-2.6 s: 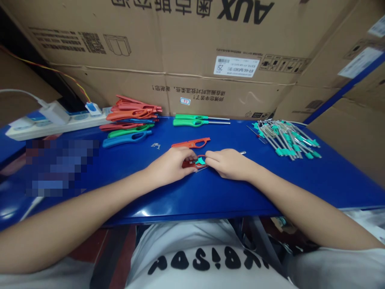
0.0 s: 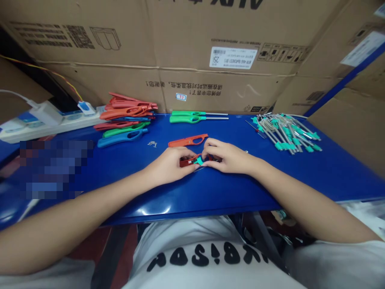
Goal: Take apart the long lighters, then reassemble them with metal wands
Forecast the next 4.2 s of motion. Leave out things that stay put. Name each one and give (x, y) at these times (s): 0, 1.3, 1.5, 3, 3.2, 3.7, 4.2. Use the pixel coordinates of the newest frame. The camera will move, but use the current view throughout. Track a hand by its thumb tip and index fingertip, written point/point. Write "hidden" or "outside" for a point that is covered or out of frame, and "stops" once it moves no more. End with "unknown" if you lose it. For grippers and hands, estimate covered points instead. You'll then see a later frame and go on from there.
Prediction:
open red lighter body with teal trigger and metal wand: (198, 161) (199, 159) (199, 159) (203, 156) stops
left hand: (199, 166)/(199, 162) (198, 162)/(197, 162) (197, 160)/(196, 161) (195, 162)/(200, 153) (193, 161)/(200, 153) (191, 162)/(201, 157) (192, 162)/(201, 158)
right hand: (205, 164)/(204, 162) (210, 163)/(206, 155) (212, 159)/(211, 159) (220, 156)/(220, 156) (219, 154)/(219, 153) (271, 126)/(271, 122) (269, 128)/(270, 127)

